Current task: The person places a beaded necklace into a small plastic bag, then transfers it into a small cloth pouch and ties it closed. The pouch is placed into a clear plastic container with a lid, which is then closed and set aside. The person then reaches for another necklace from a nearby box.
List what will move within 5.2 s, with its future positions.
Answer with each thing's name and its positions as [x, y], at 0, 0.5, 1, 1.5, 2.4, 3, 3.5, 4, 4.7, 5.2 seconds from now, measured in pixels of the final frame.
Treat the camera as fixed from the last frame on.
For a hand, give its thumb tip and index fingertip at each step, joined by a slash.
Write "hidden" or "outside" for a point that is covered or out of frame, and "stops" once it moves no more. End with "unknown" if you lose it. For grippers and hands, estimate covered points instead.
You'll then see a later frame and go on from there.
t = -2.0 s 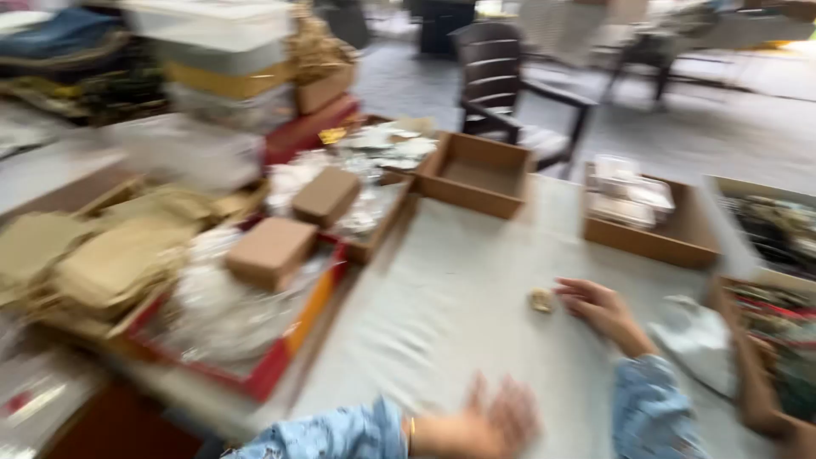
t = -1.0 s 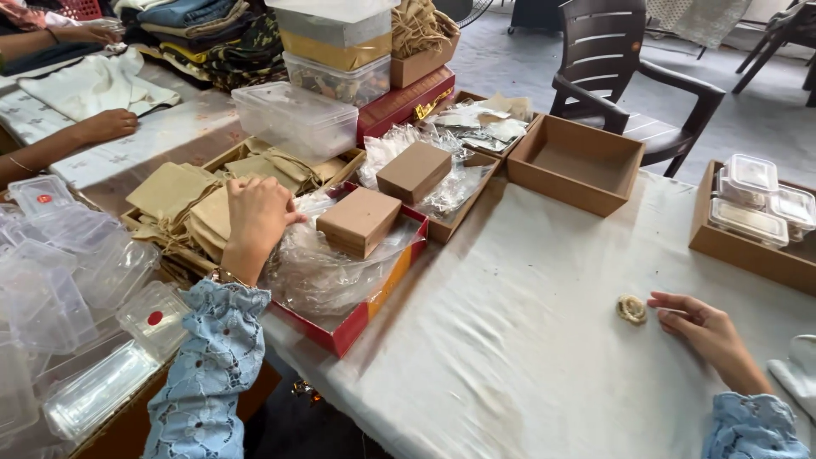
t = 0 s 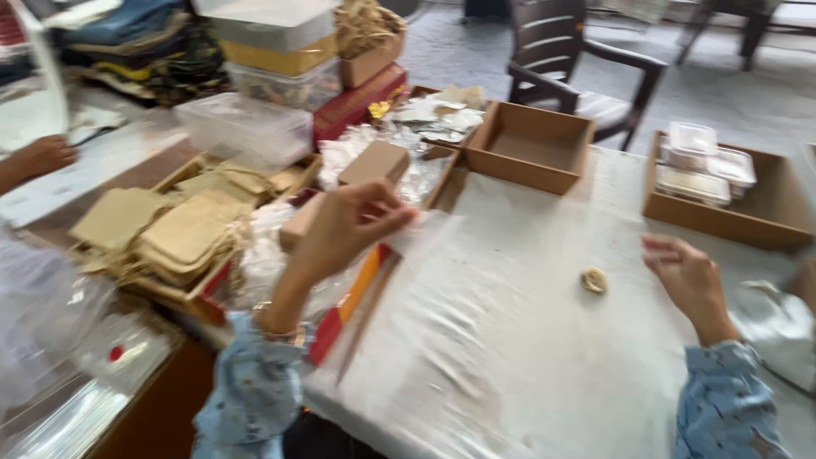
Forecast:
small clear plastic bag: [426, 235] [645, 227] [637, 235] [630, 240] [625, 236] [624, 238] [636, 253] [631, 252] stops
left hand: [412, 214]/[405, 217] [632, 208]/[619, 209] [628, 208]/[621, 202] [623, 212]/[621, 213] [617, 229]/[610, 208] [639, 254]/[633, 207] [641, 297]/[658, 232] [635, 291]/[655, 224] [637, 292]/[659, 227] [634, 286]/[647, 228]
right hand: [646, 259]/[643, 242] [688, 226]/[653, 228] [652, 234]/[644, 239] [656, 231]/[649, 232] [659, 235]/[651, 234] [653, 241]/[655, 224] [639, 249]/[652, 219] [639, 249]/[649, 223] [633, 255]/[650, 229] [641, 249]/[649, 225]

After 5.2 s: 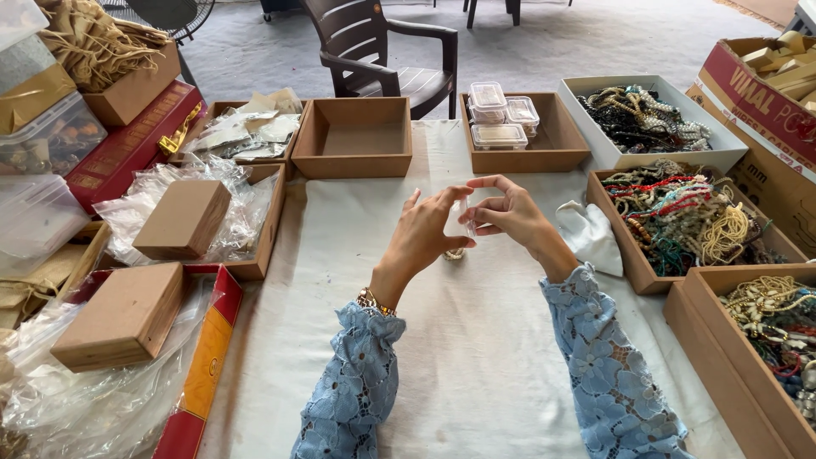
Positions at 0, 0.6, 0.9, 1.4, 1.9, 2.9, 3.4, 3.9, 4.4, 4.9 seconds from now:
left hand: [475, 246]/[467, 191] [484, 234]/[469, 205] [476, 225]/[467, 203] [474, 232]/[455, 201] [470, 231]/[456, 201] [458, 220]/[448, 193] [469, 223]/[451, 199] [468, 222]/[460, 195] [470, 219]/[451, 199] [469, 221]/[455, 204]

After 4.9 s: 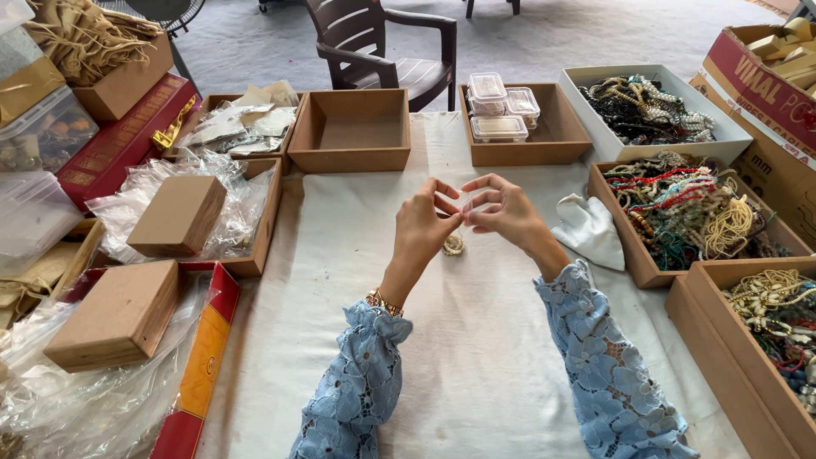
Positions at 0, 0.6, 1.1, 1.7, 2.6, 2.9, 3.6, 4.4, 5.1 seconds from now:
small clear plastic bag: [456, 204] [456, 205] [454, 210] [453, 209] [463, 215] [463, 215] [462, 215] [438, 201] [438, 205]
left hand: [467, 214]/[453, 197] [465, 210]/[453, 195] [462, 220]/[452, 199] [460, 216]/[447, 194] [477, 245]/[471, 191] [477, 243]/[468, 197] [475, 246]/[467, 193] [454, 222]/[439, 178] [452, 225]/[438, 186]
right hand: [464, 214]/[465, 191] [463, 209]/[463, 199] [461, 210]/[464, 202] [464, 210]/[464, 204] [473, 204]/[471, 198] [471, 209]/[469, 201] [469, 211]/[474, 196] [443, 257]/[436, 235] [448, 254]/[441, 243]

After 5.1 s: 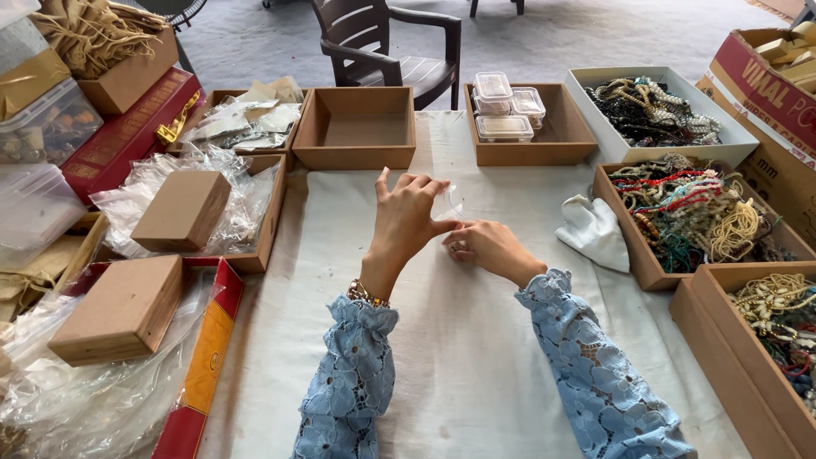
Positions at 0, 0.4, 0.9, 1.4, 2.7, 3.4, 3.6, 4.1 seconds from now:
small clear plastic bag: [446, 204] [446, 205] [446, 205] [448, 206] [442, 224] [431, 277] stops
cream beaded necklace: [456, 247] [461, 248] [459, 254] [464, 266] [481, 259] [482, 224] [486, 222] [474, 233]
left hand: [460, 225]/[446, 185] [462, 227]/[447, 186] [461, 225]/[447, 188] [461, 228]/[447, 190] [456, 246]/[441, 214] [477, 237]/[474, 227] [472, 223]/[485, 222] [464, 219]/[463, 213]
right hand: [454, 253]/[447, 243] [463, 252]/[455, 233] [460, 256]/[450, 243] [464, 266]/[462, 251] [490, 275]/[470, 256] [482, 225]/[476, 213] [484, 219]/[479, 208] [489, 230]/[476, 213]

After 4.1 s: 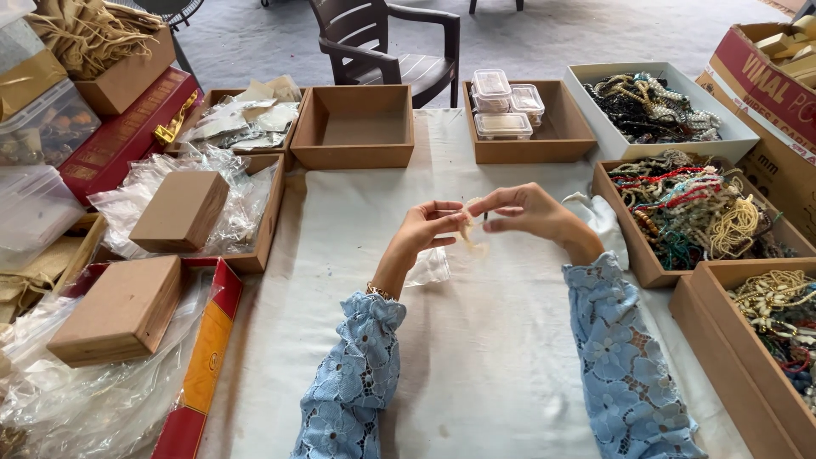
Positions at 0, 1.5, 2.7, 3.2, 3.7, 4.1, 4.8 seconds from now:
cream beaded necklace: [472, 228] [464, 197] [459, 234] [468, 228] [452, 207] [471, 230] [447, 199]
left hand: [462, 214]/[462, 209] [382, 156]/[389, 165] [448, 182]/[457, 180] [474, 199]/[485, 209] [451, 180]/[453, 178] [475, 207]/[483, 216] [451, 184]/[454, 180]
right hand: [487, 225]/[474, 208] [526, 182]/[511, 170] [467, 226]/[465, 215] [479, 203]/[470, 193] [464, 229]/[456, 215] [481, 193]/[478, 183] [454, 243]/[440, 219]

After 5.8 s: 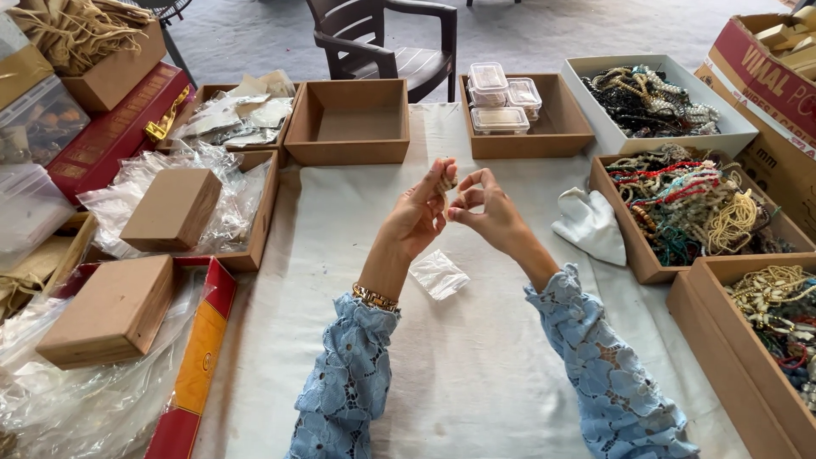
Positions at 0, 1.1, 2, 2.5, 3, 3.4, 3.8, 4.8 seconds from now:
cream beaded necklace: [447, 189] [462, 201] [453, 197] [456, 192] [457, 190] [455, 197] [456, 196] [465, 191]
left hand: [439, 162]/[455, 166] [468, 199]/[466, 206] [453, 186]/[455, 201] [464, 190]/[454, 192] [460, 188]/[449, 188] [462, 196]/[450, 195] [459, 192]/[449, 190] [467, 193]/[451, 191]
right hand: [449, 212]/[465, 188] [470, 191]/[472, 176] [465, 188]/[453, 179] [467, 191]/[465, 180] [473, 183]/[462, 173] [471, 191]/[461, 181] [471, 191]/[461, 181] [478, 187]/[470, 174]

